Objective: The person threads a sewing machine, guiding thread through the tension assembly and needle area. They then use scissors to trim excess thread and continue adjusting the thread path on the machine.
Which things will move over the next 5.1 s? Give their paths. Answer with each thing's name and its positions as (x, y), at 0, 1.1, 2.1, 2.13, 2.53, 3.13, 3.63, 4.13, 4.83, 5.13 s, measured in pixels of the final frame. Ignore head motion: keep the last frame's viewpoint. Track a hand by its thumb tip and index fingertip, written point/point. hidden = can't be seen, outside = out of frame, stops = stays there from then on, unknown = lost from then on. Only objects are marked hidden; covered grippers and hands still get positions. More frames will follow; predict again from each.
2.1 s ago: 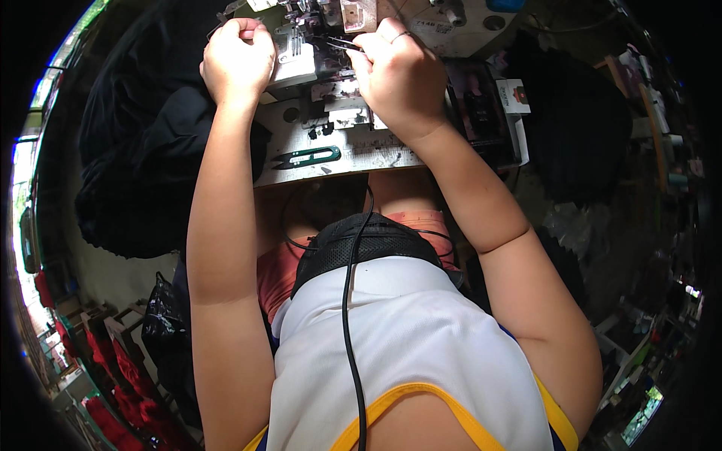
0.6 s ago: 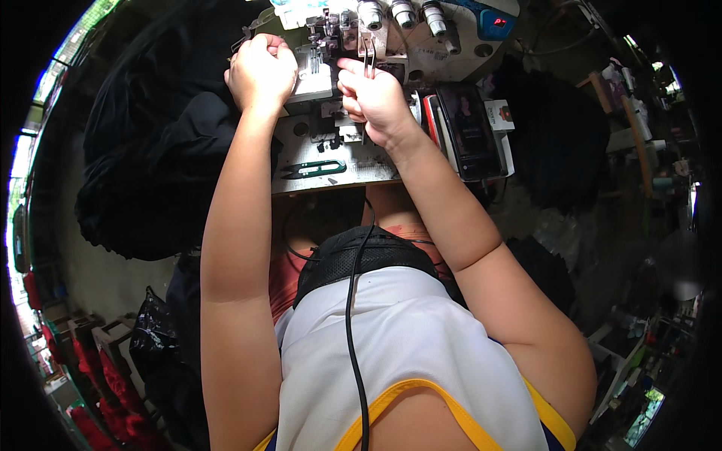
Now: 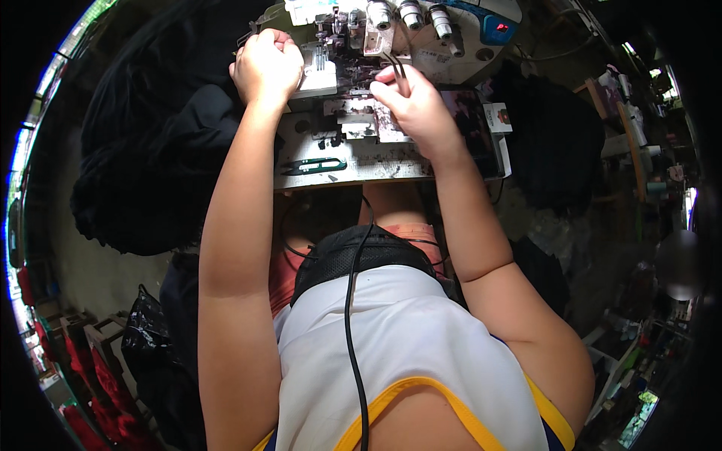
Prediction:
metal tweezers: (400, 76) (378, 74) (384, 99) (385, 99) (380, 85) (377, 91) (402, 88) (374, 66) (369, 64) (369, 63)
right hand: (371, 87)/(375, 80) (388, 80)/(393, 79) (387, 103)/(390, 100) (388, 102)/(391, 99) (393, 91)/(394, 94) (385, 92)/(389, 93) (405, 93)/(409, 88) (379, 68)/(381, 66) (373, 67)/(377, 66) (372, 68)/(376, 65)

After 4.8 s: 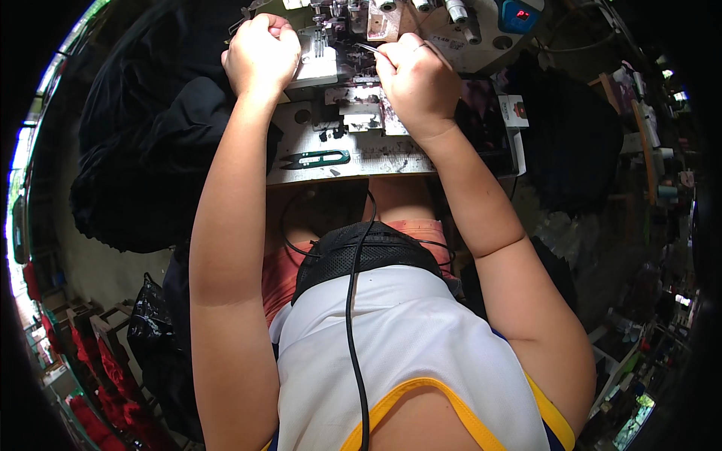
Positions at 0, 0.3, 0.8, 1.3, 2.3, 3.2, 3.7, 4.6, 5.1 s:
metal tweezers: (375, 50) (374, 49) (372, 51) (373, 49) (370, 49) (367, 49) (363, 49) (355, 63) (373, 108)
left hand: (283, 29)/(282, 27) (284, 29)/(282, 27) (284, 29)/(282, 27) (284, 30)/(282, 28) (284, 26)/(281, 27) (277, 22)/(274, 28) (276, 21)/(274, 29) (325, 59)/(324, 49) (316, 52)/(315, 54)
right hand: (379, 53)/(383, 52) (378, 54)/(382, 51) (376, 53)/(384, 51) (378, 51)/(385, 50) (372, 52)/(378, 45) (370, 56)/(378, 52) (366, 54)/(374, 52) (367, 76)/(373, 74) (368, 115)/(378, 109)

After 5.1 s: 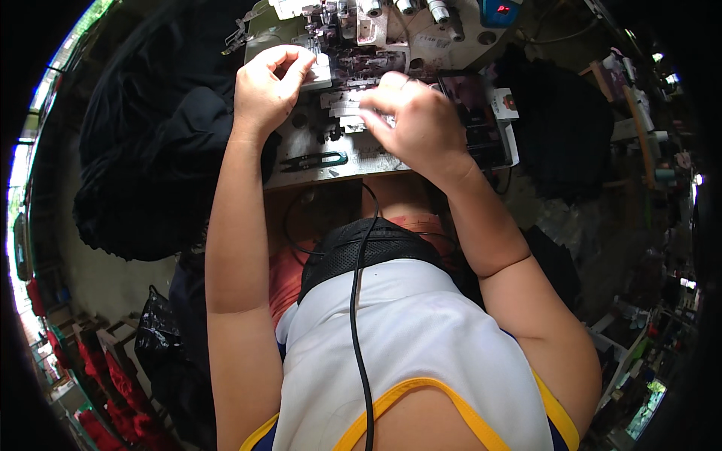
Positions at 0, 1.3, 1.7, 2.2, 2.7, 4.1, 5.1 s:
metal tweezers: (367, 108) (350, 110) (350, 65) (344, 70) (362, 57) (341, 59) (355, 54)
left hand: (309, 58)/(309, 60) (305, 55)/(307, 56) (307, 53)/(307, 56) (306, 54)/(304, 56) (296, 43)/(295, 46) (294, 43)/(299, 45) (287, 42)/(294, 45)
right hand: (362, 115)/(371, 109) (341, 121)/(329, 86) (346, 71)/(347, 54) (337, 67)/(341, 62) (370, 62)/(371, 60) (351, 62)/(355, 59) (365, 58)/(367, 55)

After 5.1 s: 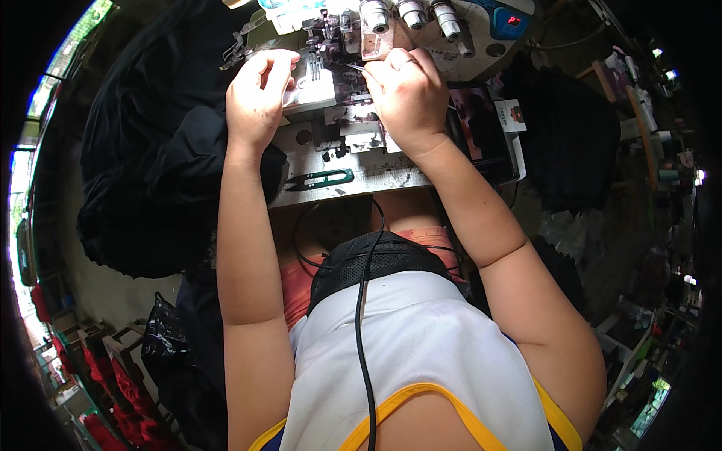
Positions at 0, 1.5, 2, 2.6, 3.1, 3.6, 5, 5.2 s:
left hand: (288, 58)/(296, 60) (289, 59)/(295, 59) (290, 58)/(297, 59) (288, 58)/(295, 59) (288, 58)/(296, 58) (286, 59)/(295, 60) (266, 40)/(262, 42) (267, 41)/(261, 41)
right hand: (370, 72)/(372, 69) (371, 70)/(369, 68) (370, 69)/(368, 66) (369, 69)/(367, 67) (369, 68)/(367, 64) (369, 68)/(368, 65) (381, 56)/(381, 24) (379, 56)/(382, 26)

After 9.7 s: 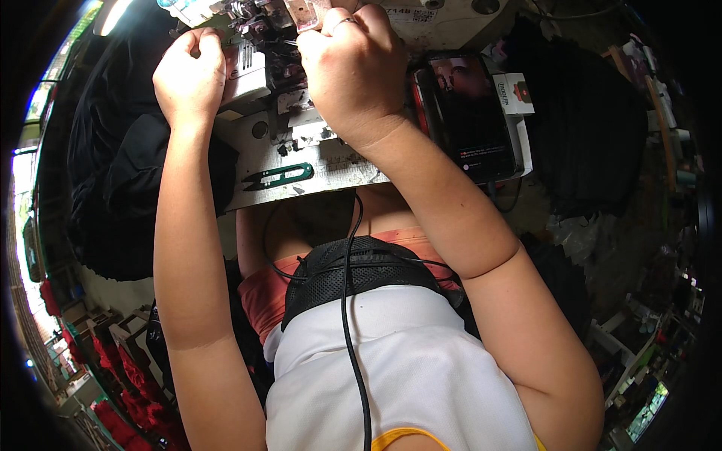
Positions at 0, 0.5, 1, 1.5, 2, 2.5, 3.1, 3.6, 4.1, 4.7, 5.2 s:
metal tweezers: (293, 42) (292, 43) (292, 44) (318, 71) (365, 102) (366, 161) (328, 80) (327, 56) (318, 56) (339, 60) (336, 64)
left hand: (212, 32)/(211, 34) (212, 32)/(212, 34) (212, 30)/(213, 33) (217, 30)/(221, 34) (218, 26)/(224, 29) (222, 25)/(228, 29) (228, 32)/(232, 38) stops
right hand: (321, 32)/outside (316, 31)/outside (316, 29)/outside (326, 76)/(329, 70) (358, 107)/(366, 96) (368, 168)/(371, 159) (290, 78)/(283, 62) (294, 64)/(297, 47) (289, 55)/(296, 57) (303, 58)/(285, 55) (301, 67)/(293, 55)

